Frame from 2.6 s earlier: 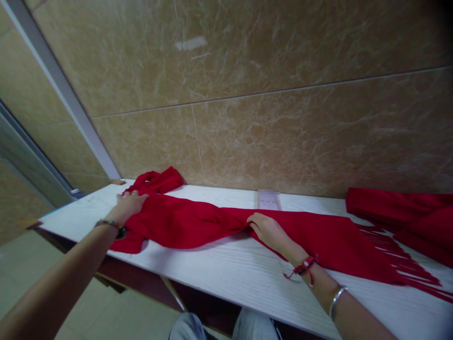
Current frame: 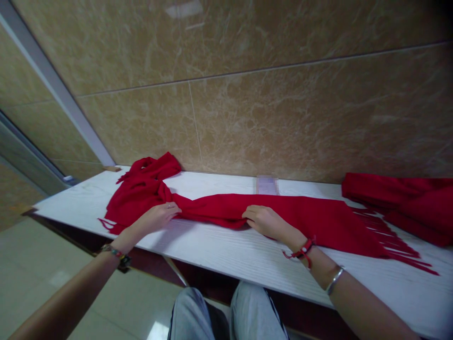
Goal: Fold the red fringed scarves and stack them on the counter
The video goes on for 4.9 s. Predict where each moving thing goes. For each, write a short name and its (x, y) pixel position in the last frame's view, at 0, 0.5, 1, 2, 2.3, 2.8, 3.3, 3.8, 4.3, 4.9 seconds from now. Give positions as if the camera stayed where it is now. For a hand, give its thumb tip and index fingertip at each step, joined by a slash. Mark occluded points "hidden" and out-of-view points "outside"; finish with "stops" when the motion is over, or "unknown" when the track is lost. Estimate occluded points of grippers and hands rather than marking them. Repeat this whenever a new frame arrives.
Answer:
red fringed scarf: (209, 209) (203, 192) (200, 198) (208, 214) (219, 216) (226, 214) (225, 212) (219, 214) (228, 216) (226, 215)
left hand: (173, 214)/(181, 214) (170, 184)/(173, 184) unknown
right hand: (247, 220)/(243, 222) (253, 183)/(248, 184) (256, 194)/(253, 196) (245, 234)/(238, 223) (247, 235)/(239, 218) (284, 214)/(283, 200) (312, 214)/(310, 202) (250, 242)/(244, 223) (248, 237)/(244, 226) (239, 238)/(232, 236)

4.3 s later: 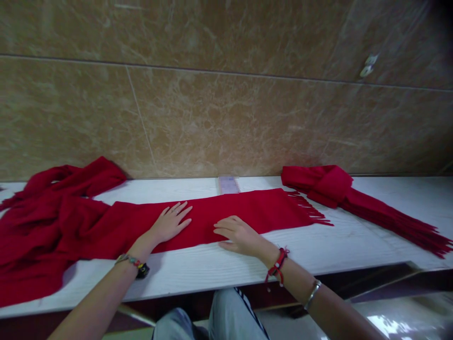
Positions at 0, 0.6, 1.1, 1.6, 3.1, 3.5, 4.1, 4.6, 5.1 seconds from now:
red fringed scarf: (195, 225) (192, 224) (190, 231) (184, 211) (193, 210) (195, 206) (191, 210) (191, 209) (179, 215)
left hand: (189, 220)/(191, 208) (200, 201)/(201, 199) (198, 212)/(200, 203) (196, 232)/(196, 232) (193, 225)/(193, 226) (216, 230)/(214, 221) (229, 218)/(229, 220) (227, 224)/(229, 223) (218, 222)/(221, 222)
right hand: (219, 241)/(213, 231) (210, 245)/(202, 245) (213, 237)/(214, 240) (211, 234)/(213, 231) (242, 224)/(237, 218) (245, 221)/(243, 222) (253, 216)/(251, 218) (240, 223)/(238, 223) (227, 229)/(226, 221)

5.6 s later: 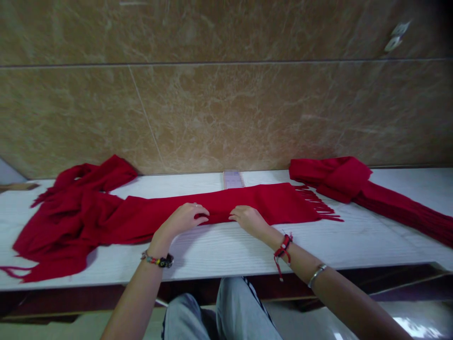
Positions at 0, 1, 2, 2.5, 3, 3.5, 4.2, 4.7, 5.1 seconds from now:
red fringed scarf: (177, 203) (186, 212) (193, 218) (190, 216) (202, 196) (248, 202) (222, 198) (223, 199) (210, 206)
left hand: (208, 218)/(210, 217) (174, 227)/(180, 228) (203, 196)/(201, 195) (200, 196)/(197, 196) (223, 159)/(221, 156) (280, 154)/(281, 152) (280, 179)/(286, 178) (280, 182)/(285, 177) (272, 200)/(269, 190)
right hand: (228, 217)/(230, 218) (225, 221)/(225, 222) (208, 235)/(207, 236) (206, 235)/(206, 237) (251, 201)/(249, 204) (327, 192)/(323, 196) (322, 213)/(318, 214) (312, 192)/(303, 188) (282, 197)/(281, 186)

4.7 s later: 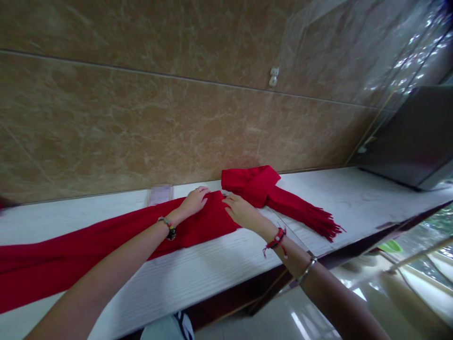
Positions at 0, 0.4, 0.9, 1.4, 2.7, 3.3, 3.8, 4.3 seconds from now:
red fringed scarf: (127, 231) (110, 243) (100, 252) (102, 248) (99, 249) (88, 254) (82, 256) (97, 252)
left hand: (206, 199)/(211, 193) (195, 220)/(196, 208) (194, 222)/(192, 208) (196, 225)/(188, 208) unknown
right hand: (226, 208)/(221, 204) (205, 216)/(207, 203) (201, 205)/(202, 193) (209, 207)/(213, 197) (213, 206)/(211, 200) (211, 224)/(208, 213) (193, 208)/(194, 196) (215, 204)/(215, 195)

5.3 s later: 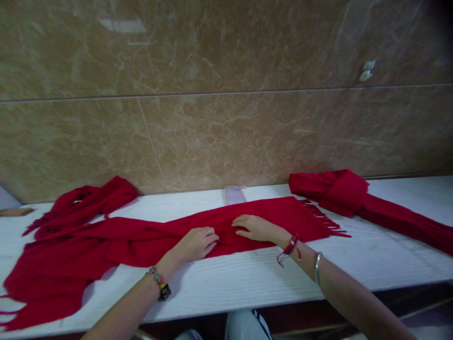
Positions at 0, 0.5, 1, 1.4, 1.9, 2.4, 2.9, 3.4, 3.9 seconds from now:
red fringed scarf: (166, 238) (168, 231) (167, 236) (155, 239) (158, 238) (161, 239) (166, 242) (170, 241) (172, 240)
left hand: (215, 243)/(218, 242) (216, 238)/(216, 239) (209, 237)/(209, 234) (193, 235)/(196, 234) (191, 251)/(191, 251) (199, 251)/(200, 246) (222, 246)/(224, 244) (221, 244)/(223, 242) (227, 255)/(227, 247)
right hand: (236, 232)/(229, 227) (241, 230)/(235, 222) (252, 232)/(248, 234) (269, 234)/(264, 236) (275, 242)/(271, 245) (271, 245)/(266, 241) (266, 246)/(263, 242) (273, 239)/(268, 240) (271, 245)/(265, 241)

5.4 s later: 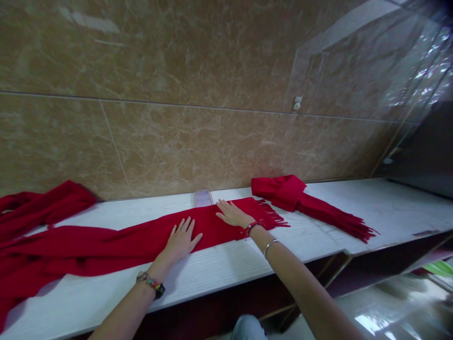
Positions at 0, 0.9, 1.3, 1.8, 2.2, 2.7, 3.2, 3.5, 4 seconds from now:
red fringed scarf: (142, 242) (140, 245) (133, 246) (133, 245) (136, 248) (157, 238) stops
left hand: (202, 234)/(195, 221) (195, 243)/(188, 225) (195, 244)/(189, 227) (194, 245)/(192, 229) (212, 256)/(217, 237) (226, 241)/(229, 240) (228, 242)/(230, 246) (228, 241)/(231, 243) (232, 245)/(236, 245)

